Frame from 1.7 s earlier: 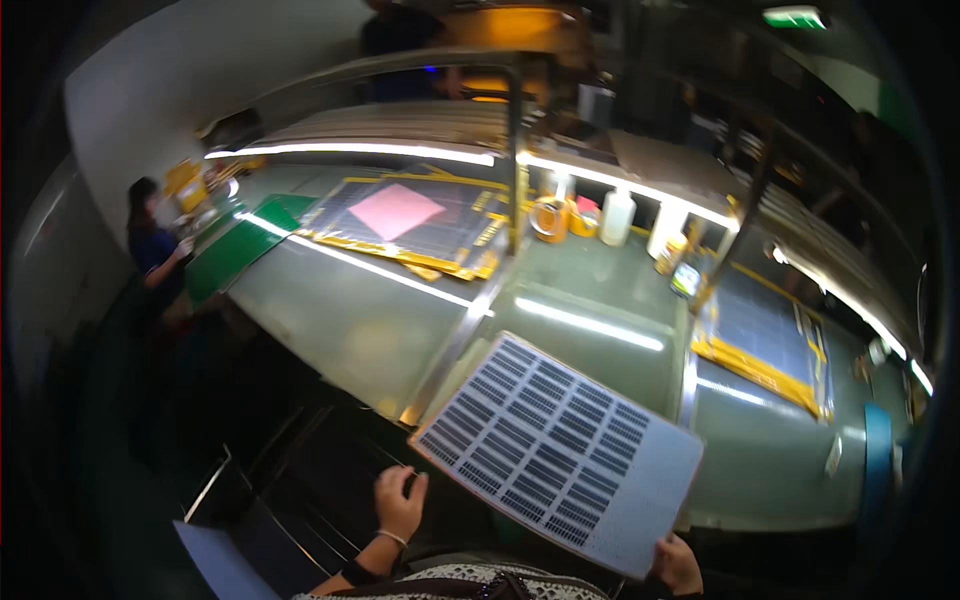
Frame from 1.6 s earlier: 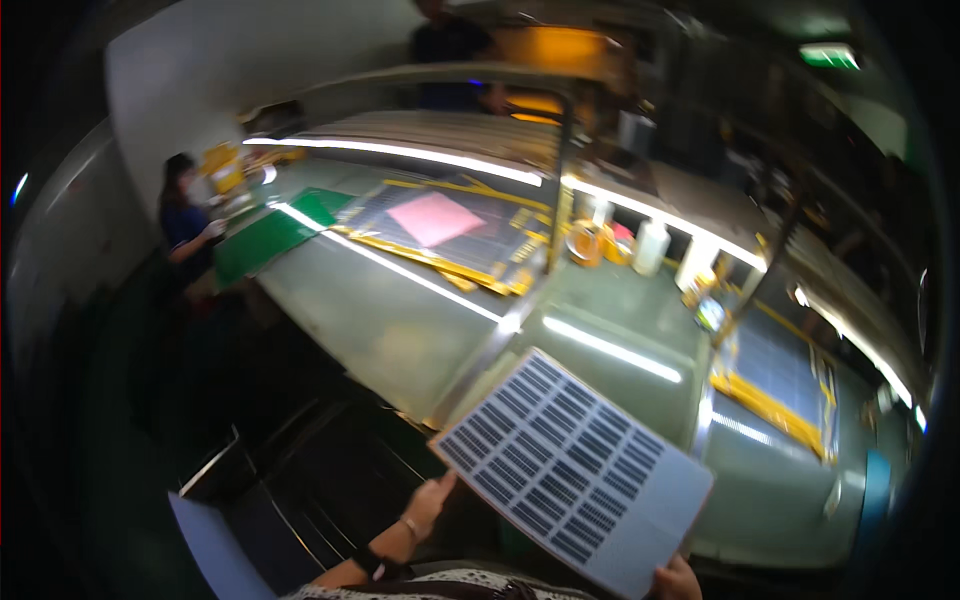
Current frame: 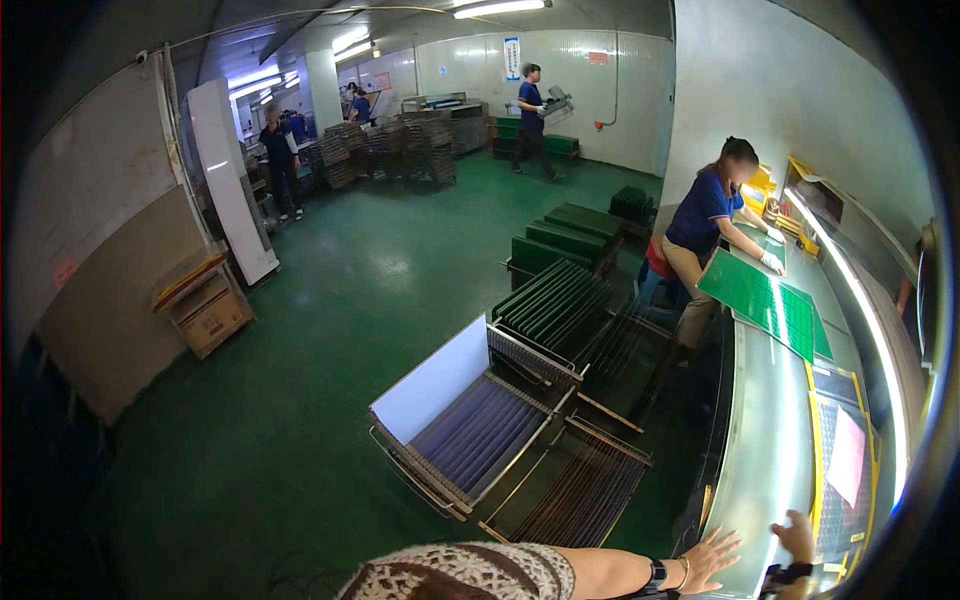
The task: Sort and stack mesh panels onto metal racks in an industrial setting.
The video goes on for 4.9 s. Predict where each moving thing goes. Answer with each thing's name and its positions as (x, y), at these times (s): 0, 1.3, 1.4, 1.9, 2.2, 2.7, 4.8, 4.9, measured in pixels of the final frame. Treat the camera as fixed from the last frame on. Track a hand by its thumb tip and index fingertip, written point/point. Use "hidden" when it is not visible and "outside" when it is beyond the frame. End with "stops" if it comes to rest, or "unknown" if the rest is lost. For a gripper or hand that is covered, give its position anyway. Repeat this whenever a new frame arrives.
plain blue-gray panel: (432, 379) (432, 379) (432, 379) (432, 379) (432, 379) (432, 379) (615, 313) (632, 327)
left hand: (712, 592)/(729, 566) (692, 578)/(724, 552) (694, 580)/(725, 552) (701, 584)/(731, 551) (697, 581)/(731, 550) (660, 596)/(687, 578) (446, 256)/(438, 269) (460, 262)/(451, 276)
right hand: (774, 532)/(792, 514) (703, 537)/(720, 537) (701, 538)/(720, 538) (701, 544)/(730, 544) (696, 543)/(730, 540) (695, 562)/(742, 544) (592, 478)/(628, 460) (596, 478)/(629, 459)

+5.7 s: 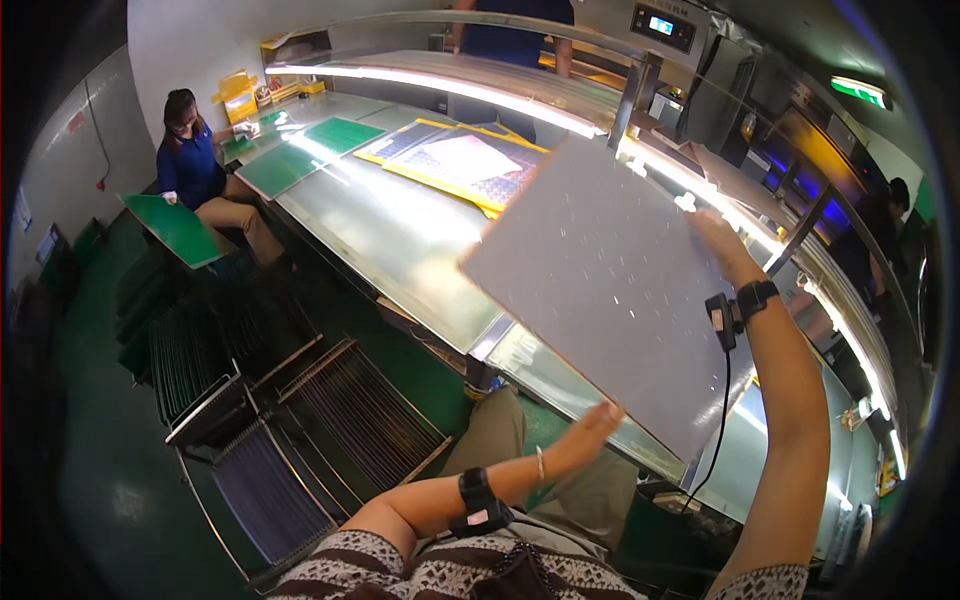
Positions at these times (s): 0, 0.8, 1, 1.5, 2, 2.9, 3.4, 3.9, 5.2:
plain blue-gray panel: (607, 292) (578, 371) stops
slotted metal rack: (258, 483) (258, 483) (258, 483) (231, 488) (187, 470) hidden outside outside outside
left hand: (610, 413)/(614, 408) (367, 450)/(362, 446) (279, 555)/(289, 581) (280, 589)/(293, 584) (139, 494)/(148, 496) unknown
right hand: (689, 221)/(684, 220) (651, 409)/(637, 390) (612, 487)/(602, 471) (545, 493)/(534, 481) (558, 512)/(548, 497) (521, 514)/(510, 500) (525, 519)/(518, 504) (512, 530)/(503, 513) (573, 497)/(564, 483)

